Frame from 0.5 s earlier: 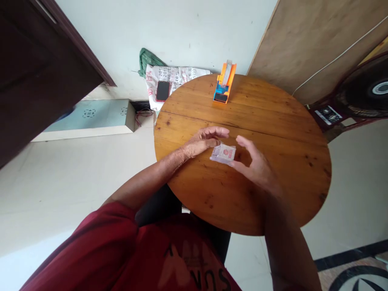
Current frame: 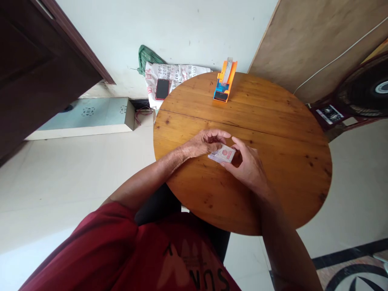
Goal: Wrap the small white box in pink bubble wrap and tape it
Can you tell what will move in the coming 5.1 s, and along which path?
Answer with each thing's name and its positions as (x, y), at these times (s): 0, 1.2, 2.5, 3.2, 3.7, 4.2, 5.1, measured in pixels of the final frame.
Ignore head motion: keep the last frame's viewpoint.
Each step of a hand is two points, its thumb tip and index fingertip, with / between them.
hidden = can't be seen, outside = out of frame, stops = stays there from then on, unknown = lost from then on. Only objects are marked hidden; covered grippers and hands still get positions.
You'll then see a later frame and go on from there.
pink bubble wrap: (222, 154) (222, 155) (239, 151) (234, 148) (232, 150) (239, 145) (244, 141)
small white box: (226, 153) (223, 155) (233, 161) (229, 159) stops
left hand: (226, 148)/(231, 138) (225, 154)/(230, 138) (232, 152)/(236, 129) (234, 148)/(237, 141) unknown
right hand: (223, 161)/(230, 137) (233, 147)/(229, 152) (269, 131)/(262, 137) (260, 108)/(257, 115) (237, 136)/(244, 142) (260, 135)/(259, 140) (254, 130)/(246, 133)

